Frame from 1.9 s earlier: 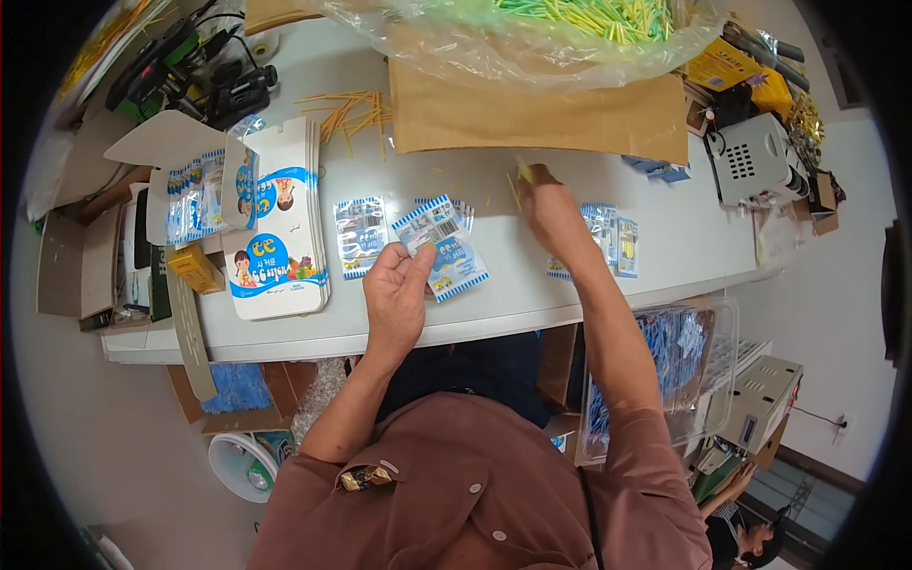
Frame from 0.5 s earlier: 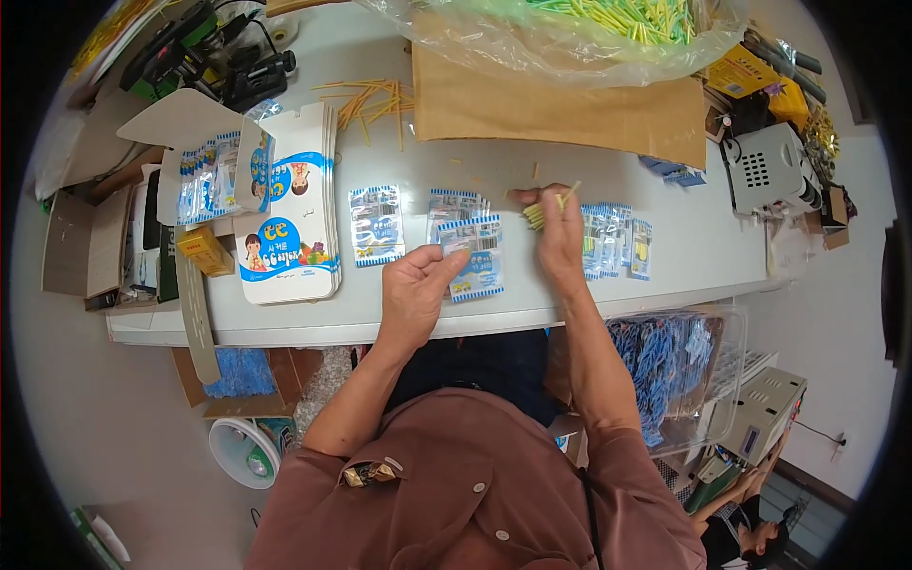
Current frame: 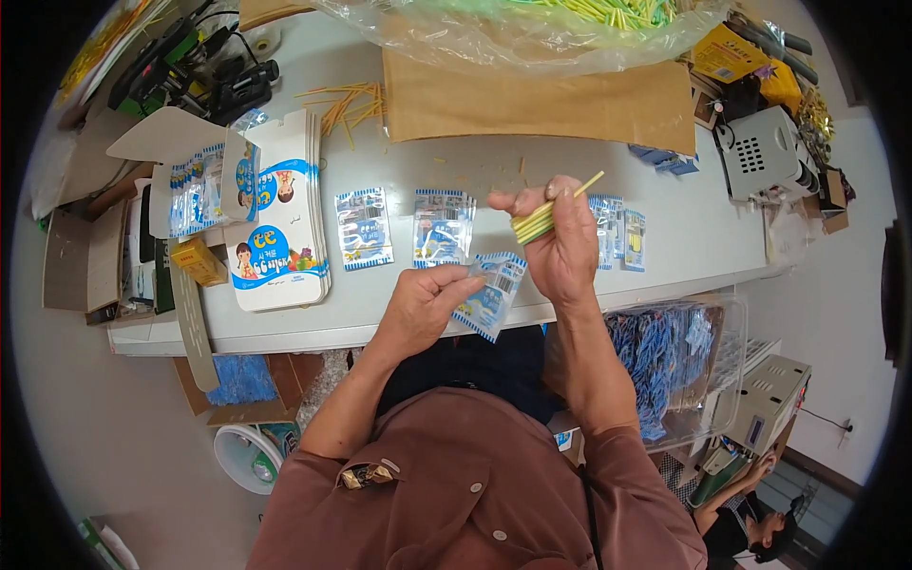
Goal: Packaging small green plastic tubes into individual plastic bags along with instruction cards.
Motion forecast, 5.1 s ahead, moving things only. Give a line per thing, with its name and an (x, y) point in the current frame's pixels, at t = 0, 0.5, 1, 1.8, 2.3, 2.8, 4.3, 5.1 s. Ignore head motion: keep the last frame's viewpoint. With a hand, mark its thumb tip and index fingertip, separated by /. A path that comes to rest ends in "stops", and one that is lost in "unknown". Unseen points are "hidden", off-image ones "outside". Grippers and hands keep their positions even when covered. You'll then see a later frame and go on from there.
clear plastic bag with blue striped edges: (489, 295) (488, 288) (484, 276) (478, 269) (478, 272) (467, 279) (561, 230) (561, 230)
clear plastic bag with blue striped edges: (443, 225) (443, 225) (443, 225) (443, 225) (443, 225) (443, 225) (424, 211) (323, 195)
bunch of yellow-green tubes: (544, 217) (528, 228) (494, 238) (488, 252) (485, 261) hidden hidden hidden
left hand: (476, 281)/(481, 285) (478, 278)/(483, 280) (479, 263)/(487, 252) (462, 259)/(466, 246) (478, 276)/(473, 245) (476, 274)/(468, 244) (419, 225)/(411, 219) (342, 206)/(369, 196)
right hand: (572, 193)/(550, 192) (544, 210)/(522, 215) (508, 208)/(478, 222) (528, 245)/(521, 227) (521, 245)/(489, 211) (496, 263)/(490, 214) outside outside

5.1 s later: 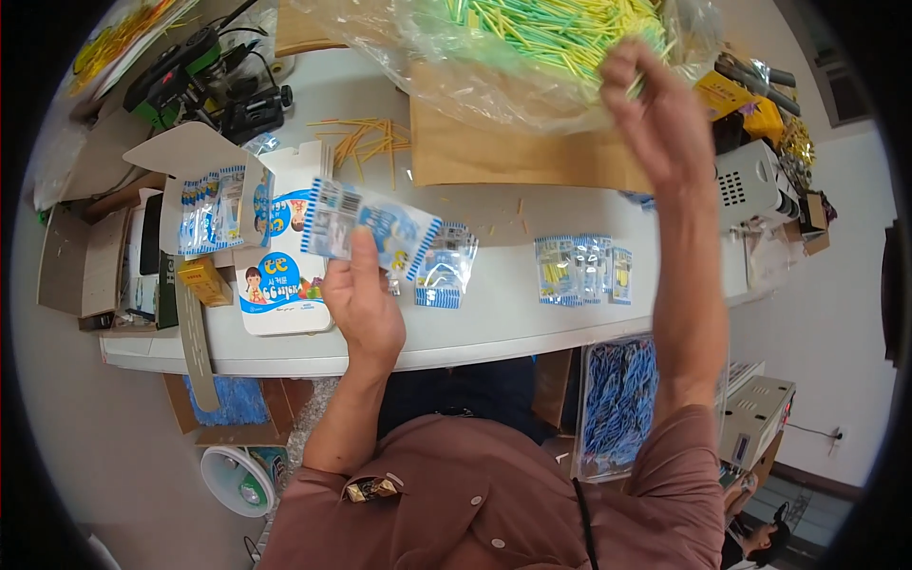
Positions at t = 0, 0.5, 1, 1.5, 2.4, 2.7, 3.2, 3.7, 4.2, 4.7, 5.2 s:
clear plastic bag with blue striped edges: (370, 231) (486, 278) (426, 258) (477, 321) (485, 336) (481, 338) (482, 345) (481, 346) (480, 333) (475, 321) (473, 306)
bunch of green and yellow tubes: (636, 78) (474, 335) (504, 265) (544, 255) (519, 276) (513, 288) (512, 295) (513, 298) (509, 293) (488, 302) (474, 306)
left hand: (366, 238)/(390, 231) (478, 277)/(482, 290) (424, 255)/(430, 249) (469, 315)/(473, 317) (481, 330)/(483, 337) (476, 331)/(478, 336) (479, 339)/(481, 344) (480, 343)/(481, 348) (479, 325)/(481, 326) (478, 315)/(482, 313) (470, 296)/(478, 287)
right hand: (649, 53)/(630, 55) (468, 305)/(454, 313) (495, 264)/(490, 258) (572, 234)/(559, 228) (545, 253)/(526, 250) (533, 267)/(517, 264) (532, 276)/(515, 272) (535, 279)/(519, 276) (522, 270)/(509, 268) (499, 277)/(480, 276) (505, 292)/(494, 264)

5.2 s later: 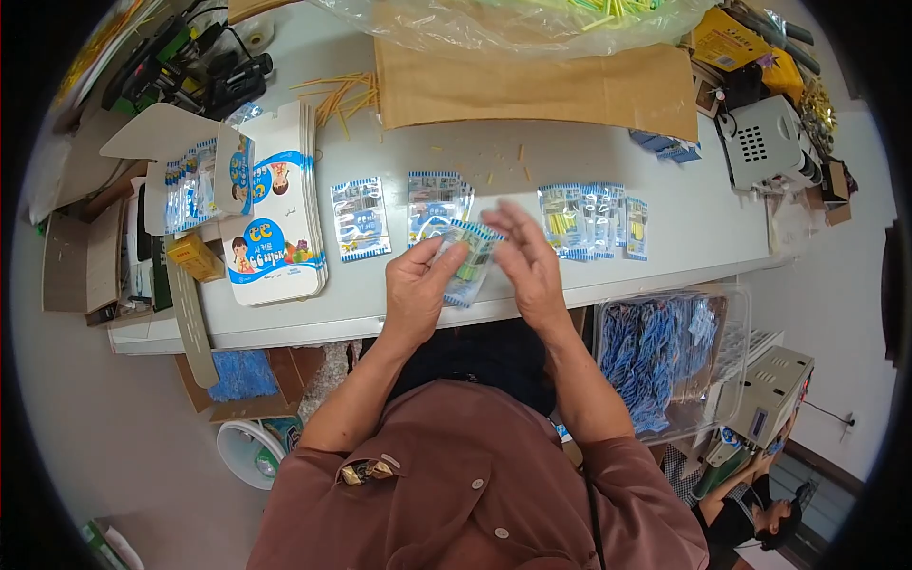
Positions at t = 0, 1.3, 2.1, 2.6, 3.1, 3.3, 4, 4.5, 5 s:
clear plastic bag with blue striped edges: (466, 262) (555, 220) stops
clear plastic bag with blue striped edges: (437, 202) (421, 196) (325, 188) (464, 194) (390, 171) (393, 190) (455, 251) (482, 278) (483, 276)
bunch of green and yellow tubes: hidden hidden outside (478, 279) (511, 203) (507, 215) (542, 201) (529, 205) (515, 225)
left hand: (463, 252)/(472, 241) (412, 210)/(407, 207) (350, 208)/(359, 205) (462, 203)/(469, 211) (392, 183)/(402, 182) (387, 196)/(396, 186) (449, 248)/(457, 249) (471, 275)/(480, 283) (476, 272)/(488, 280)
right hand: (500, 246)/(488, 216) outside outside (468, 257)/(456, 267) (489, 214)/(483, 212) (495, 214)/(493, 203) (558, 179)/(555, 165) (557, 179)/(546, 165) (536, 199)/(526, 185)

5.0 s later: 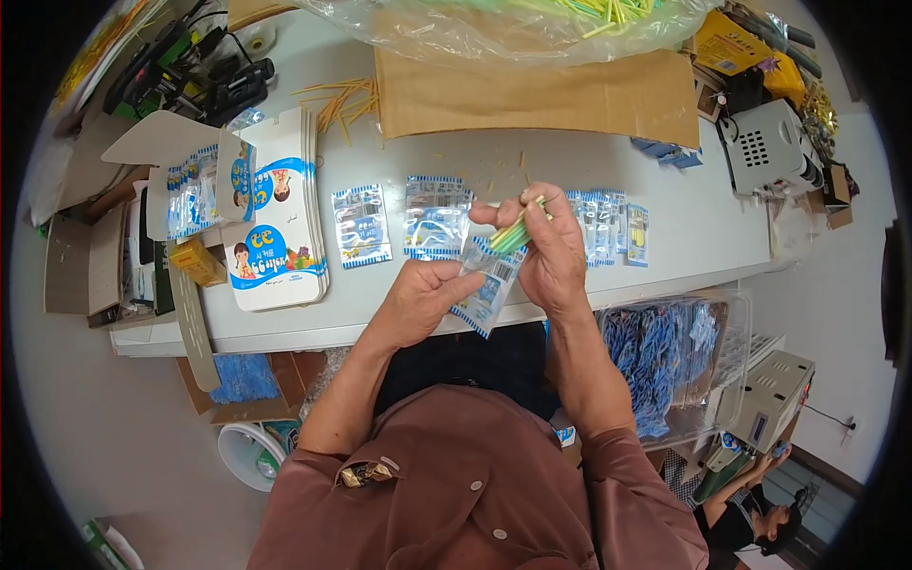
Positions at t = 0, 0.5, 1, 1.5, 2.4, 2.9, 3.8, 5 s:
clear plastic bag with blue striped edges: (483, 285) (465, 279) (541, 234) stops
clear plastic bag with blue striped edges: (436, 217) (436, 217) (436, 217) (436, 217) (405, 201) (399, 205) (464, 217) (419, 225)
bunch of green and yellow tubes: (514, 234) (468, 261) hidden hidden hidden hidden hidden hidden
bunch of green and yellow tubes: hidden hidden hidden hidden hidden hidden (474, 290) (505, 222)
left hand: (476, 280)/(488, 288) (476, 271)/(483, 259) (437, 227)/(399, 218) (419, 217)/(406, 219) (418, 223)/(404, 235) (414, 227)/(402, 242) (454, 211)/(470, 202) (422, 219)/(423, 204)
right hand: (536, 208)/(525, 194) (504, 227)/(468, 217) (539, 210)/(545, 215) (648, 78)/(651, 66) outside outside (466, 274)/(452, 286) (489, 221)/(487, 215)

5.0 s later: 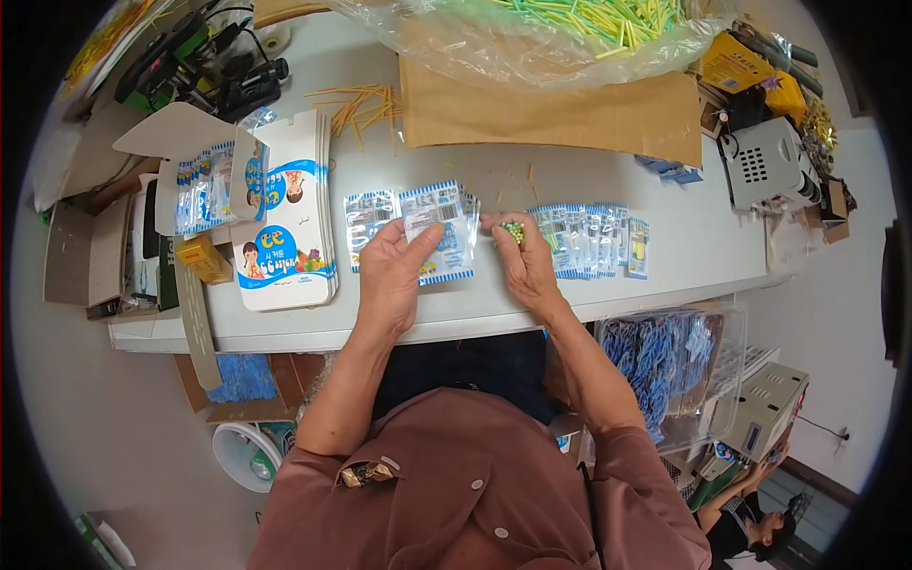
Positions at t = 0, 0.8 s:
clear plastic bag with blue striped edges: (437, 232) (479, 278)
bunch of green and yellow tubes: (513, 232) (540, 218)
left hand: (435, 226)/(435, 211) (476, 278)/(483, 278)
right hand: (498, 230)/(496, 225) (571, 194)/(551, 191)

